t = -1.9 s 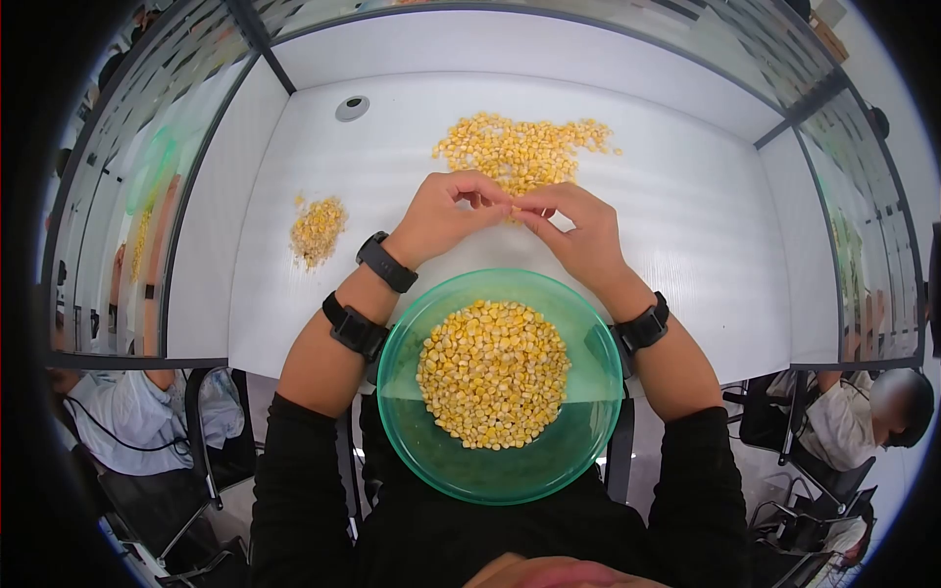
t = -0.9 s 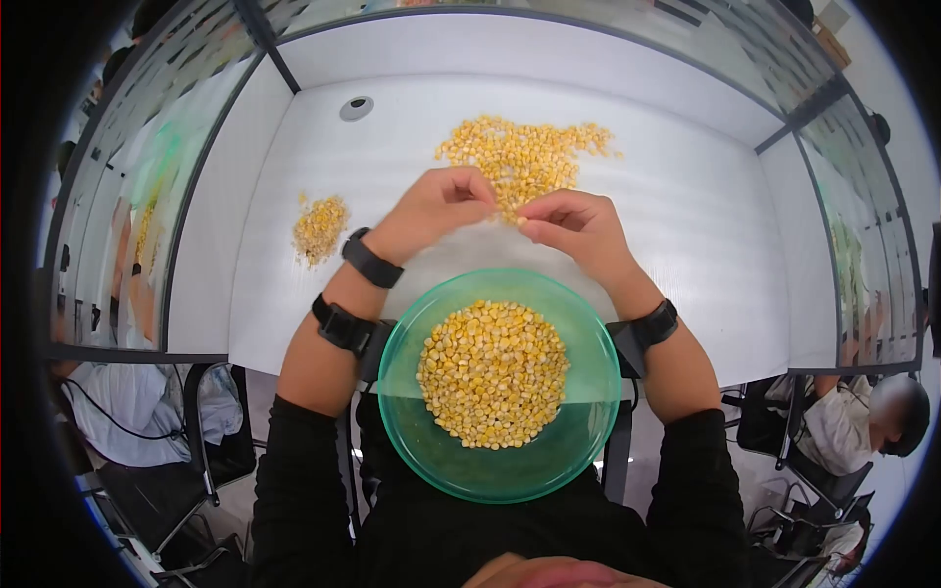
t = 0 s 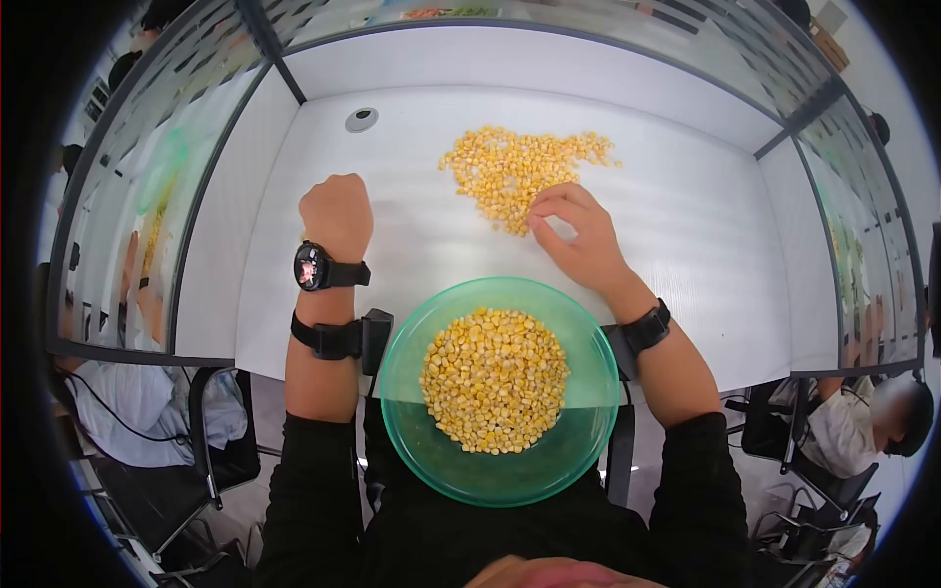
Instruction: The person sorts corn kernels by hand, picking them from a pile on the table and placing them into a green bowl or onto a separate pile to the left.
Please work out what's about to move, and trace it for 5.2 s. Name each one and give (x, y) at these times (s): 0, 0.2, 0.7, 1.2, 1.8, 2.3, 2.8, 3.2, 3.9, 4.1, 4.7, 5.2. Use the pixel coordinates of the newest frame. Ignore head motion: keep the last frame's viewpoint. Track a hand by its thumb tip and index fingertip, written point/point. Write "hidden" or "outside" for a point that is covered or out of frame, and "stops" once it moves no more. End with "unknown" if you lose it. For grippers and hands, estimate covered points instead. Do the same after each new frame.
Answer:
left hand: (348, 198)/(349, 199) (418, 182)/(416, 170) (441, 176)/(442, 151) (452, 183)/(455, 165) (506, 246)/(504, 222) (498, 227)/(500, 214) (496, 220)/(501, 212) (495, 221)/(498, 213) (507, 231)/(505, 220) (516, 242)/(509, 229) (504, 222)/(501, 212) (497, 213)/(504, 204)
right hand: (535, 228)/(528, 222) (521, 237)/(515, 218) (523, 234)/(520, 220) (531, 229)/(526, 219) (517, 243)/(515, 231) (520, 244)/(513, 221) (617, 177)/(626, 148) (613, 184)/(613, 163) (544, 211)/(545, 204) (513, 239)/(514, 230) (523, 244)/(504, 212) (530, 236)/(508, 202)

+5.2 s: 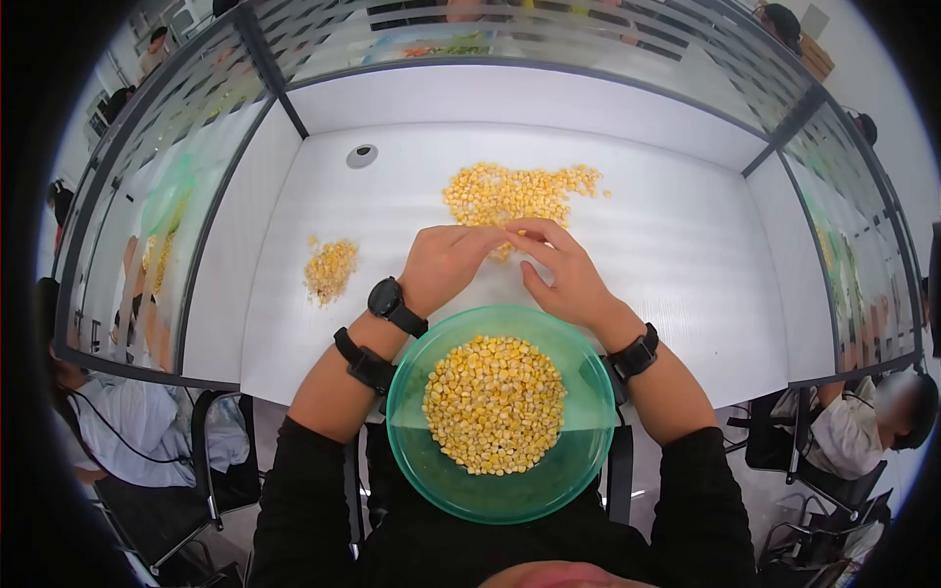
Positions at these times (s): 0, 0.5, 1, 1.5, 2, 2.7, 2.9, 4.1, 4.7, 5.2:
left hand: (494, 246)/(500, 237) (503, 261)/(503, 254) (504, 262)/(505, 256) (487, 247)/(478, 245) (512, 282)/(505, 274) (507, 271)/(497, 266) (507, 267)/(500, 261) (350, 236)/(353, 234) (485, 242)/(500, 227) (488, 245)/(497, 236)
right hand: (525, 267)/(504, 235) (587, 234)/(590, 226) (577, 226)/(572, 219) (576, 240)/(576, 236) (538, 253)/(540, 249) (514, 264)/(509, 265) (516, 262)/(508, 260) (515, 280)/(507, 275) (510, 291)/(513, 285) (510, 280)/(512, 275)

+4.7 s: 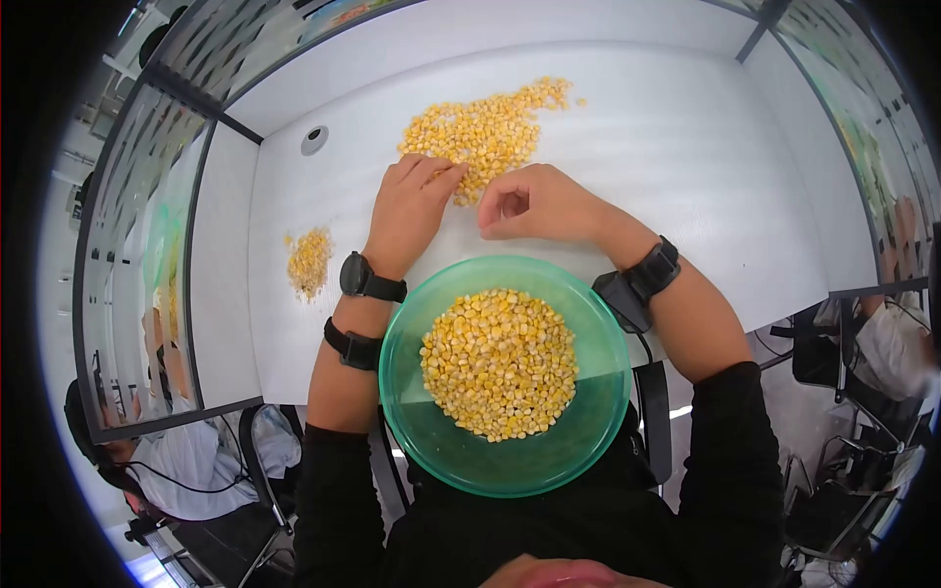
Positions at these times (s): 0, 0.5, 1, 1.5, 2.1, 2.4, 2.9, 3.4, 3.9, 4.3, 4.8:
yellow corn kernel: hidden hidden (476, 194) (476, 192) (475, 189) (474, 190) (471, 195) (478, 184) (489, 298) hidden hidden
left hand: (453, 189)/(464, 168) (456, 191)/(462, 179) (467, 200)/(466, 189) (467, 196)/(466, 190) (465, 193)/(466, 186) (467, 195)/(465, 187) (467, 202)/(465, 194) (436, 193)/(435, 190) (312, 239)/(308, 238) (344, 197)/(338, 207) (429, 196)/(431, 189)
right hand: (488, 237)/(490, 229) (485, 225)/(486, 218) (481, 203)/(485, 191) (482, 208)/(487, 188) (482, 200)/(479, 184) (481, 197)/(482, 186) (479, 204)/(484, 196) (481, 195)/(487, 190) (500, 301)/(492, 292) (482, 230)/(510, 247) (475, 195)/(506, 227)

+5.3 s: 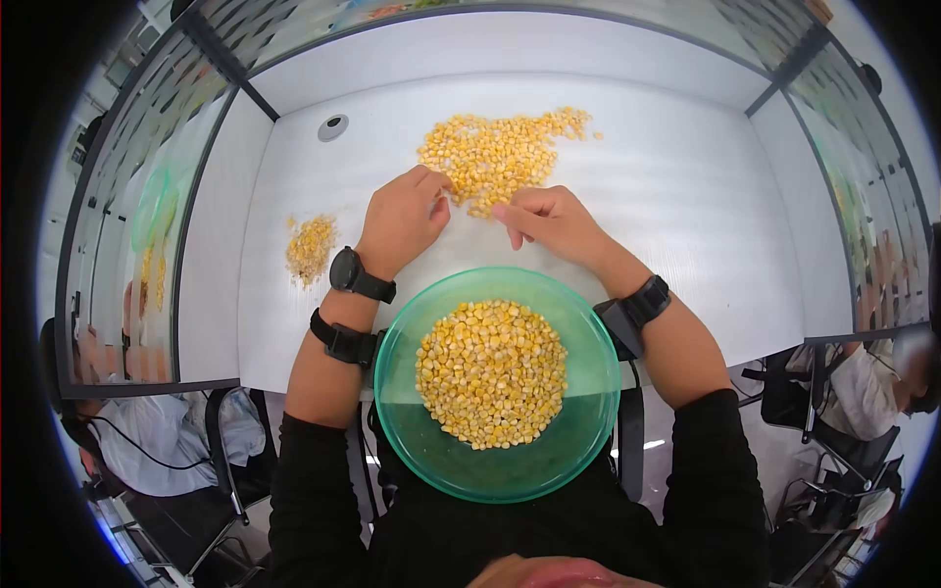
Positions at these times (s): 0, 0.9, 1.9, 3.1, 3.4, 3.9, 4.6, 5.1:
left hand: (441, 201)/(445, 191) (479, 214)/(481, 209) (475, 217)/(486, 200) (493, 227)/(483, 173) (489, 227)/(483, 177) (498, 237)/(484, 169) (491, 228)/(469, 165) (497, 230)/(491, 175)
right hand: (494, 213)/(517, 246) (490, 222)/(494, 217) (538, 185)/(527, 234) (520, 212)/(504, 185) (518, 205)/(513, 192) (518, 200)/(516, 174) (518, 200)/(528, 167) (527, 197)/(516, 184)

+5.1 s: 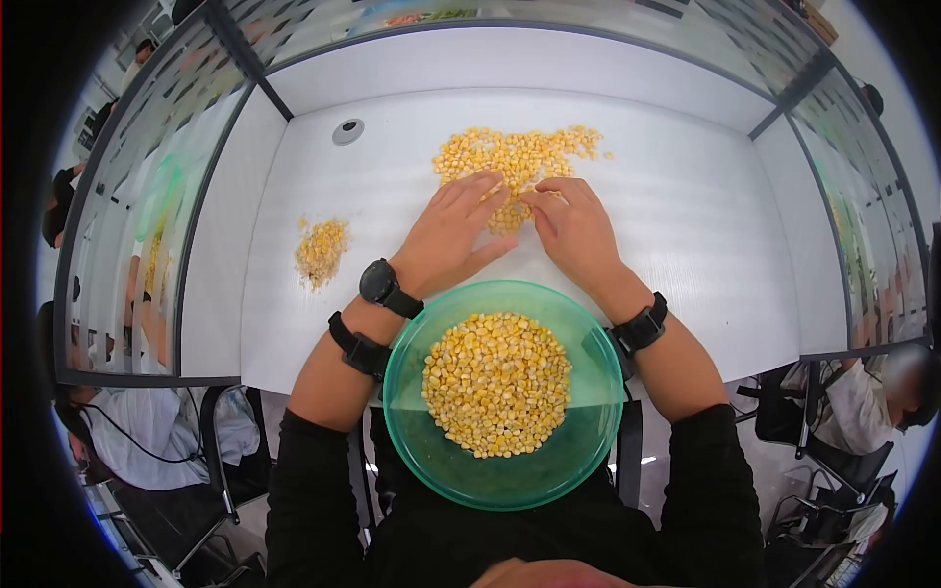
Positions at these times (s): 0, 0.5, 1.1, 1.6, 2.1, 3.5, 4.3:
left hand: (508, 243)/(506, 189) (509, 244)/(509, 206) (502, 238)/(506, 215) (505, 235)/(507, 222) (504, 234)/(506, 223) (449, 208)/(450, 202) (367, 204)/(357, 212)
right hand: (539, 212)/(528, 199) (530, 217)/(523, 202) (526, 219)/(524, 207) (517, 232)/(516, 218) (517, 230)/(521, 219) (516, 241)/(514, 229) (549, 213)/(538, 210)

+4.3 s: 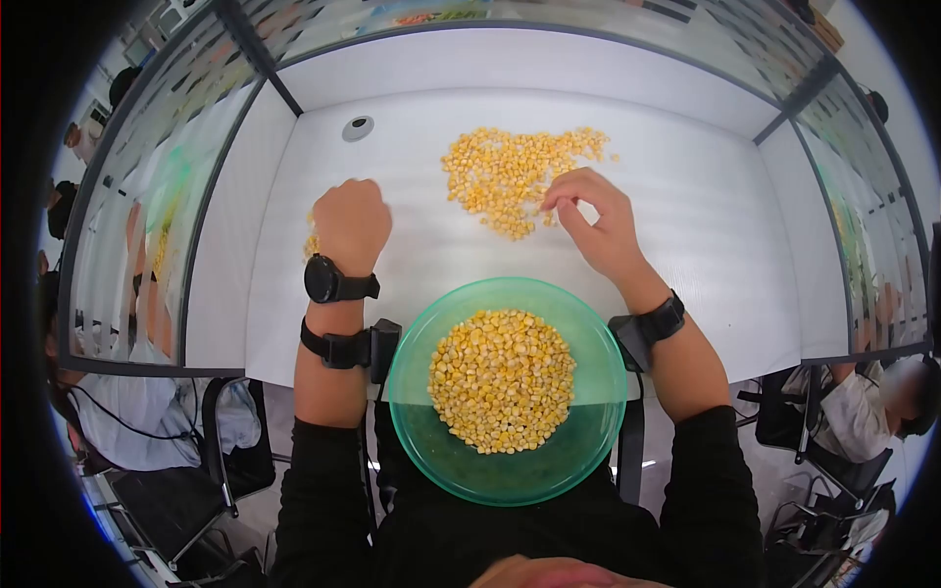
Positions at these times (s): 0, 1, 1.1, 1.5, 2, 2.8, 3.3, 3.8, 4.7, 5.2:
left hand: (376, 200)/(366, 207) (487, 221)/(485, 210) (478, 221)/(484, 205) (473, 216)/(483, 190) (470, 214)/(484, 192) (476, 216)/(489, 212) (476, 221)/(490, 219) (379, 232)/(382, 236) (343, 228)/(345, 231) (359, 220)/(359, 223)
right hand: (557, 212)/(546, 209) (531, 225)/(524, 210) (527, 236)/(518, 221) (520, 258)/(510, 243) (526, 248)/(512, 232) stops

